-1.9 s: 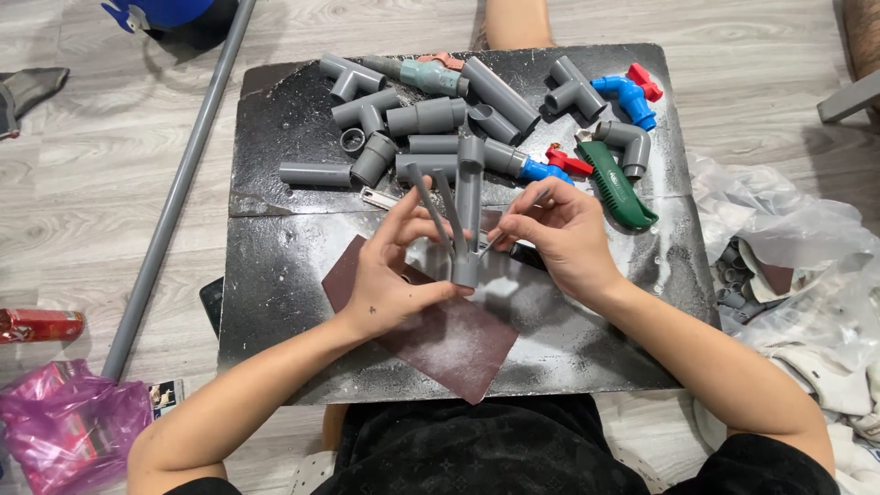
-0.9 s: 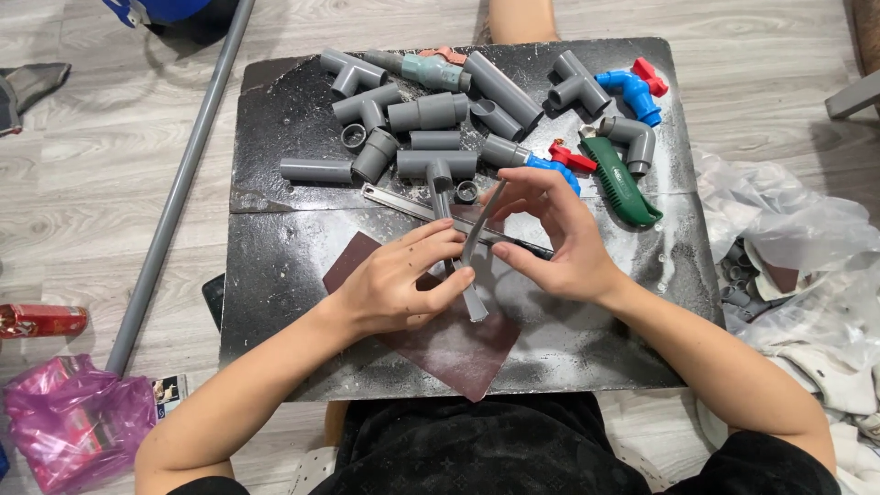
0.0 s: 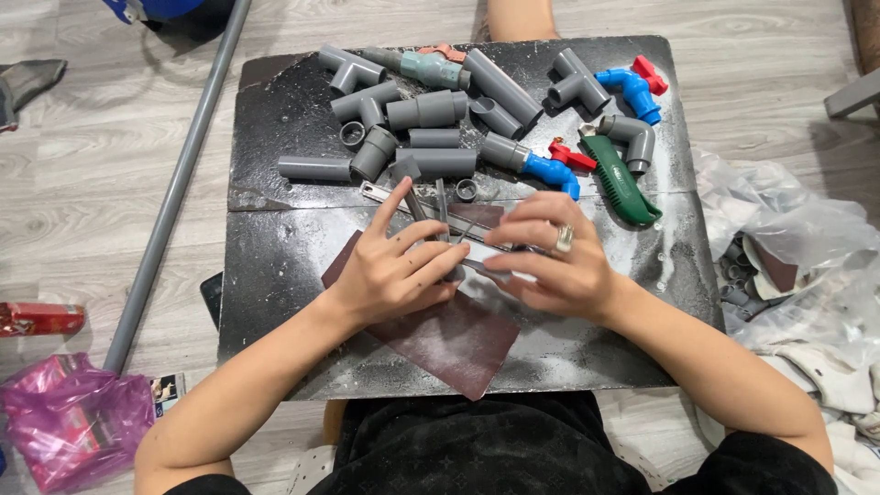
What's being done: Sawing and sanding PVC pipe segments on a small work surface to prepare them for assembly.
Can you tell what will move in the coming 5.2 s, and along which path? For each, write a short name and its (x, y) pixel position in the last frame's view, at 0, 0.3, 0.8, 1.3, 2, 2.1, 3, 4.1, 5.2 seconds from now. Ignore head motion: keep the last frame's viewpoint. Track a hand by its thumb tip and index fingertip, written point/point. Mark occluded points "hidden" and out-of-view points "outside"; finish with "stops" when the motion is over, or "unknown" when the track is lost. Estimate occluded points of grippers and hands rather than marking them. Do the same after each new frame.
gray PVC pipe with cut, splayed strips: (429, 228) (405, 193) (433, 201) (452, 207) (421, 174) (420, 184) (449, 180) (468, 214) (452, 211)
left hand: (463, 275)/(470, 242) (447, 246)/(448, 228) (456, 259)/(459, 237) (453, 260)/(465, 247) (442, 237)/(431, 199) (442, 245)/(435, 206) (445, 245)/(441, 188) (387, 198)/(441, 189) (468, 240)/(454, 222)
right hand: (487, 263)/(485, 262) (492, 283)/(487, 289) (505, 228)/(494, 229) (519, 270)/(491, 248) (488, 239)/(485, 236) (485, 237)/(485, 234) (483, 236)/(476, 229) (484, 234)/(490, 221) (463, 264)/(466, 250)

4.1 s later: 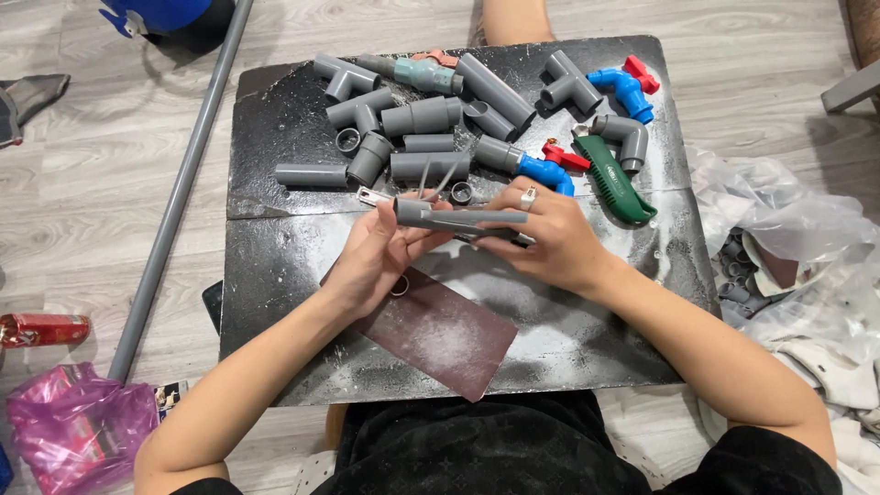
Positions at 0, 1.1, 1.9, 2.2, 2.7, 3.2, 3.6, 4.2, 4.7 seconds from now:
gray PVC pipe with cut, splayed strips: (459, 217) (443, 215) (450, 225) (455, 216) (453, 165) (438, 151) (442, 168) (466, 196) (473, 190)
left hand: (378, 203)/(432, 193) (460, 242)/(446, 225) (459, 247)/(447, 233) (463, 240)/(454, 210) (460, 232)/(440, 197) (434, 209)/(414, 185) (410, 204)/(422, 195) (407, 210)/(427, 222) (419, 205)/(432, 198)
right hand: (476, 237)/(481, 224) (456, 266)/(458, 252) (457, 265)/(467, 255) (456, 251)/(456, 233) (471, 253)/(456, 222) (532, 180)/(531, 180) (528, 184)/(523, 175) (514, 191)/(519, 152) (526, 180)/(530, 171)

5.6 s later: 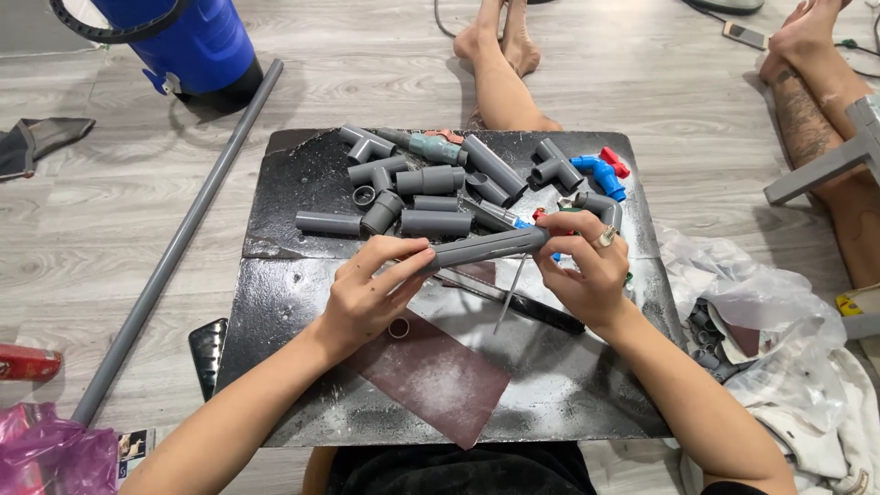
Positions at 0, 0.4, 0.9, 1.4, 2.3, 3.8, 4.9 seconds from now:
gray PVC pipe with cut, splayed strips: (484, 247) (482, 244) (424, 174) (421, 176) (441, 196) (456, 223) (432, 201)
saw blade with black handle: (477, 287) (477, 287) (477, 287) (478, 284) (432, 247) (438, 266) (431, 247)
left hand: (427, 258)/(437, 250) (434, 256)/(436, 243) (394, 223)/(379, 195) (391, 225)/(371, 198) (407, 252)/(389, 235) (426, 272)/(401, 260) (402, 249)/(382, 238)
right hand: (537, 227)/(544, 256) (539, 224)/(542, 242) (539, 241)/(543, 222) (500, 309)/(511, 293) (491, 293)/(480, 282) (485, 307)/(475, 299) (479, 302)/(472, 298)

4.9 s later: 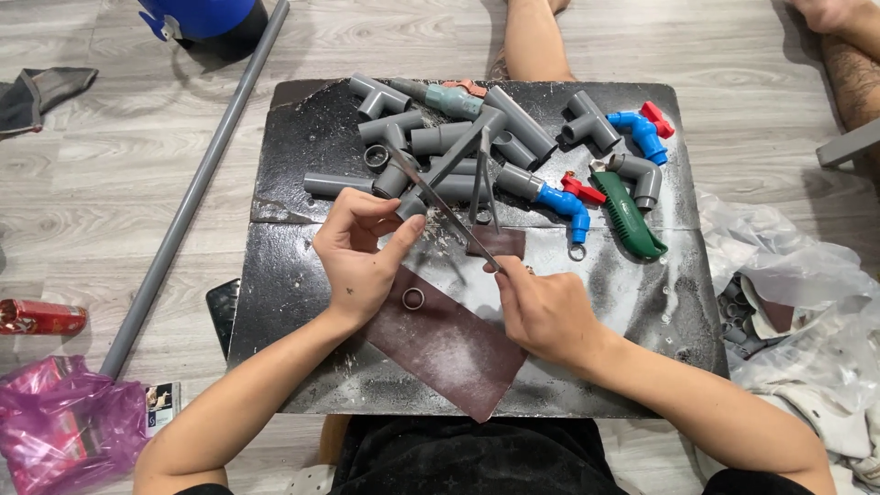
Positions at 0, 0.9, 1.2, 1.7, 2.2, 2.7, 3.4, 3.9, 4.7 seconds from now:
gray PVC pipe with cut, splayed strips: (451, 162) (463, 174) (485, 192) (448, 153) (466, 175) (466, 161) (476, 172) (470, 170) (460, 161)
saw blade with black handle: (451, 217) (452, 231) (452, 221) (448, 232) (445, 225) (453, 224) (440, 216) (433, 213) (440, 215)
left hand: (418, 216)/(396, 205) (438, 233)/(413, 224) (447, 235)/(426, 223) (412, 207)/(392, 203) (425, 219)/(407, 212) (426, 227)/(425, 208) (425, 221)/(433, 204) (417, 220)/(428, 204) (413, 207)/(410, 178)
right hand: (501, 274)/(493, 269) (498, 282)/(487, 268) (499, 278)/(487, 263) (494, 279)/(488, 264) (491, 276)/(489, 261) (509, 258)/(504, 245) (504, 261)/(500, 248) (504, 263)/(495, 242) (503, 268)/(499, 255)

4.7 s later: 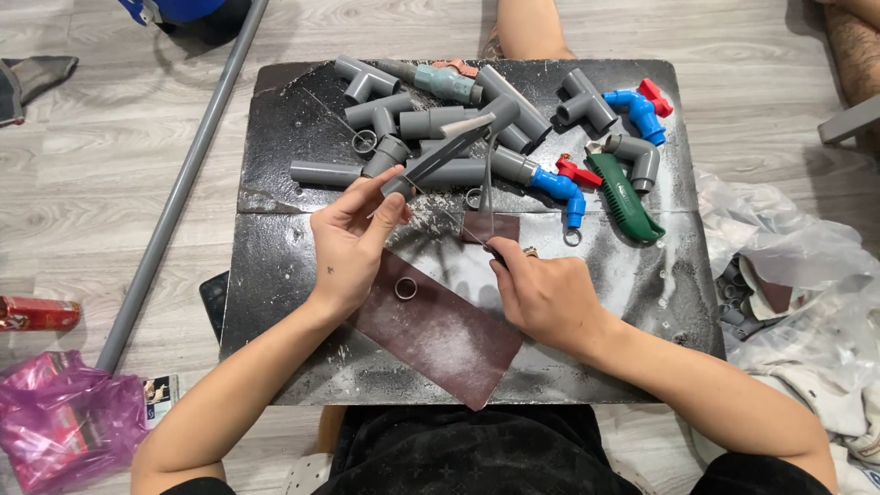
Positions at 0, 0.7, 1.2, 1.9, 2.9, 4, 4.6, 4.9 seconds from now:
gray PVC pipe with cut, splayed strips: (450, 147) (438, 139) (467, 159) (415, 112) (481, 173) (445, 147) (450, 158) (439, 138)
left hand: (402, 197)/(398, 166) (388, 191)/(389, 165) (422, 216)/(419, 195) (366, 170)/(366, 148) (439, 226)/(428, 201) (413, 209)/(383, 174) (398, 197)/(396, 184) (407, 197)/(386, 173)
right hand: (499, 257)/(494, 244) (490, 268)/(487, 251) (493, 262)/(489, 247) (497, 258)/(492, 249) (489, 261)/(490, 251) (485, 261)/(484, 252) (476, 267)/(472, 257) (484, 269)/(481, 266)

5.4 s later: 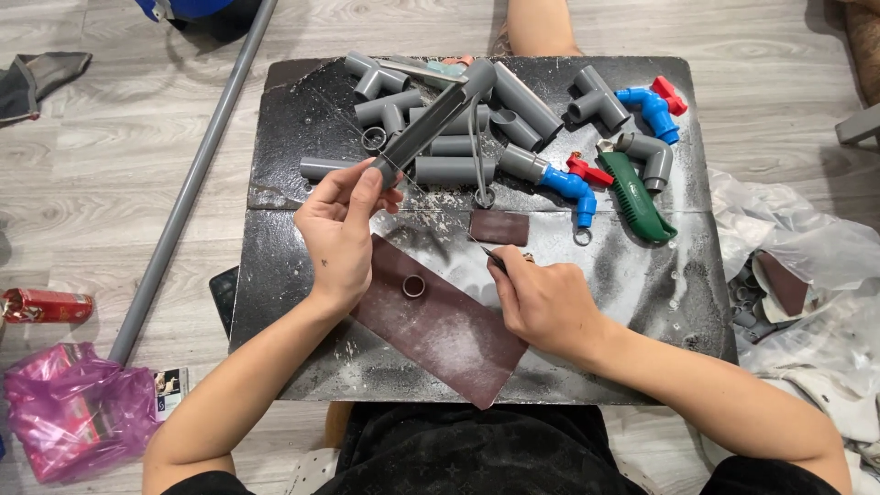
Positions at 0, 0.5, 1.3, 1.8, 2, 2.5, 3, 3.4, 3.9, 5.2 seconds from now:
gray PVC pipe with cut, splayed strips: (432, 124) (440, 144) (434, 119) (454, 142) (470, 153) (489, 169) (456, 133) (434, 116) (469, 155) (423, 115)
left hand: (374, 171)/(378, 160) (367, 169)/(377, 152) (388, 179)/(379, 162) (408, 194)/(395, 172) (423, 207)/(410, 185) (453, 228)/(430, 200) (420, 202)/(395, 177) (397, 187)/(375, 165) (422, 208)/(406, 186) (369, 170)/(362, 151)

